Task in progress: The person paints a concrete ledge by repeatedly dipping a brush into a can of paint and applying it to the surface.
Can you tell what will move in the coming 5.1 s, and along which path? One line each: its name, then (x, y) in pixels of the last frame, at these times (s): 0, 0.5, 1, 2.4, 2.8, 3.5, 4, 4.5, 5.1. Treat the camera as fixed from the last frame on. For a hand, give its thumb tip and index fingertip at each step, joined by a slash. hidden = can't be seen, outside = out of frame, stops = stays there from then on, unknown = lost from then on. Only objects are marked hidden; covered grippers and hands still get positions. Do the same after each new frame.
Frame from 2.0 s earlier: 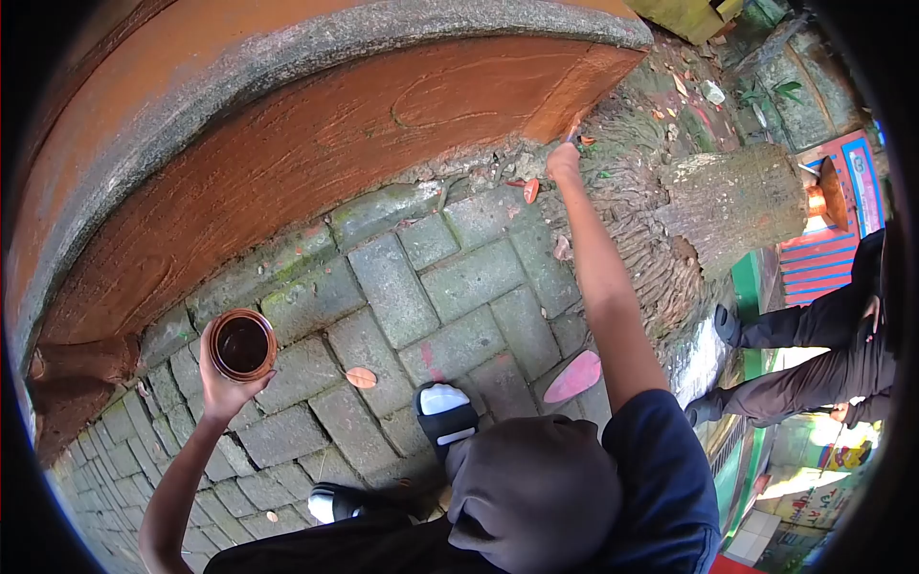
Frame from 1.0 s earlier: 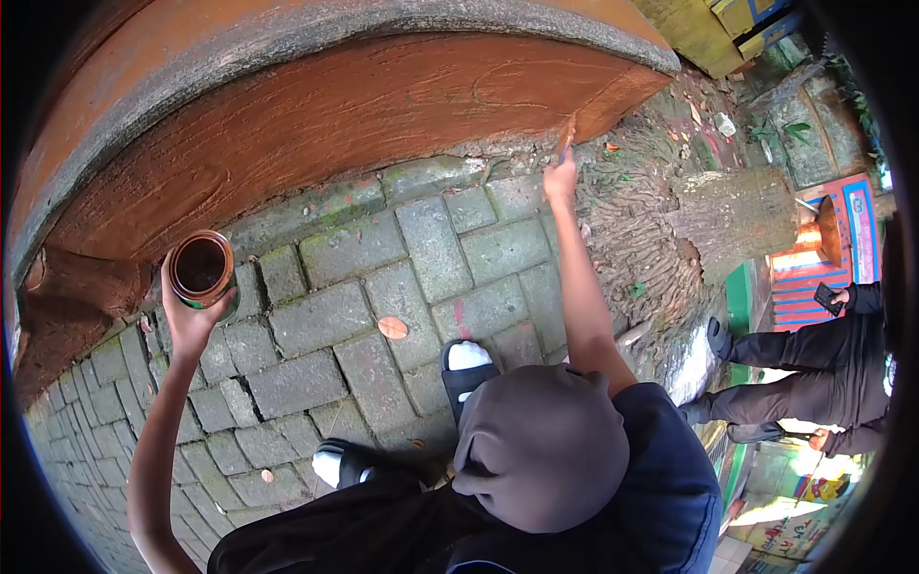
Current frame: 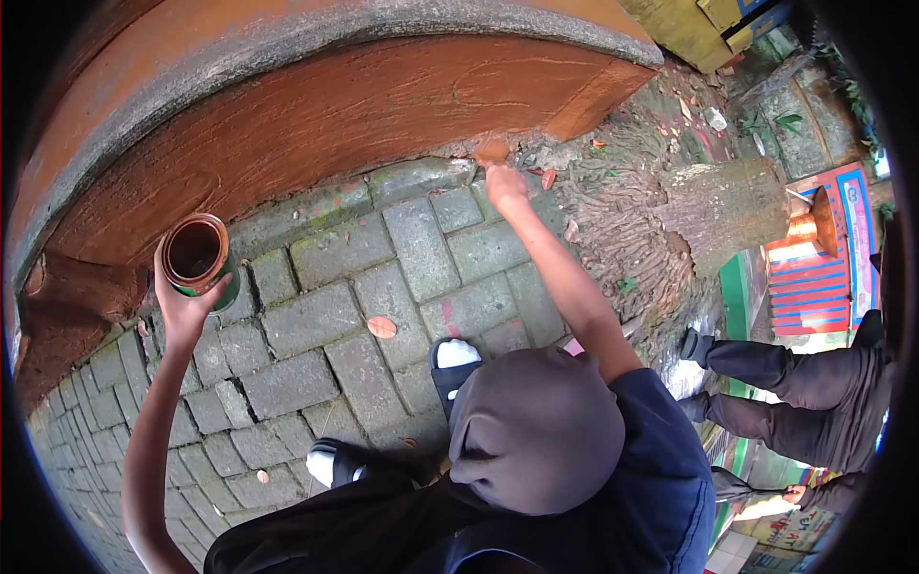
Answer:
green paint can: (200, 257) (241, 210) (262, 220) (267, 218) (283, 245) (278, 239) (278, 233) (285, 231) (288, 233)
blue-handled paintbrush: (492, 158) (499, 123) (602, 39) (269, 217) (291, 243) (288, 238) (291, 229) (292, 226) (302, 228)
left hand: (224, 275)/(179, 232) (264, 237)/(216, 181) (284, 251)/(237, 188) (296, 253)/(243, 182) (310, 284)/(261, 201) (311, 274)/(260, 199) (309, 266)/(262, 195) (318, 257)/(272, 188) (320, 257)/(276, 189)
right hand: (493, 176)/(491, 170) (526, 161)/(511, 123) (628, 73)/(622, 53) (307, 201)/(301, 172) (317, 237)/(295, 221) (302, 227)/(298, 220) (309, 217)/(317, 212) (307, 209)/(316, 205) (318, 213)/(325, 208)

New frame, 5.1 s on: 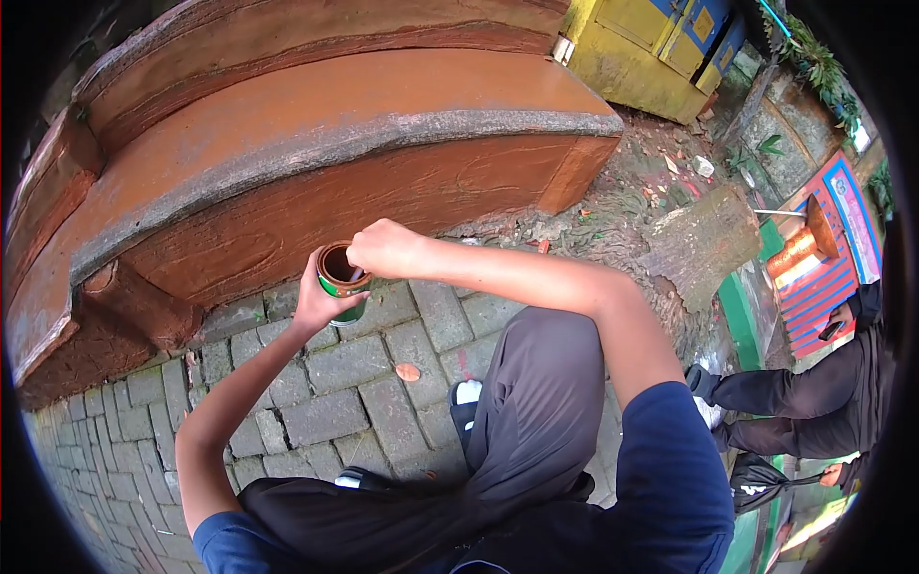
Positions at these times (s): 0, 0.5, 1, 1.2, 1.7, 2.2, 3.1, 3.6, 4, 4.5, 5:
green paint can: (343, 277) (340, 275) (337, 267) (335, 260) (341, 270) (339, 274) (304, 241) (115, 224) hidden hidden hidden
blue-handled paintbrush: (355, 273) (347, 266) (346, 242) (342, 237) (354, 229) (346, 228) (301, 178) (93, 152) hidden (56, 250) (66, 258)
left hand: (366, 295)/(336, 247) (363, 292)/(333, 246) (361, 282)/(326, 239) (359, 277)/(320, 233) (362, 281)/(330, 239) (361, 282)/(326, 241) (329, 245)/(287, 215) (145, 208)/(98, 215) unknown
right hand: (366, 263)/(371, 261) (363, 262)/(366, 254) (364, 236)/(364, 224) (367, 225)/(370, 217) (381, 218)/(377, 203) (373, 216)/(377, 208) (328, 154)/(341, 166) (112, 120)/(132, 142) unknown

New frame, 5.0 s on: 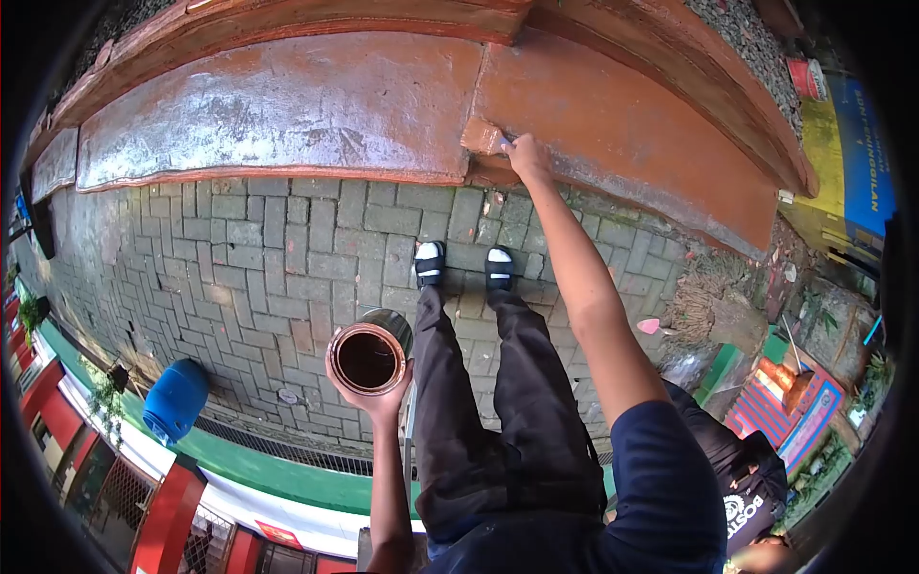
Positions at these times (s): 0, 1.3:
green paint can: (370, 354) (647, 294)
blue-handled paintbrush: (491, 139) (699, 214)
left hand: (408, 362)/(327, 349) (657, 305)/(633, 283)
right hand: (504, 146)/(515, 147) (706, 218)/(703, 220)

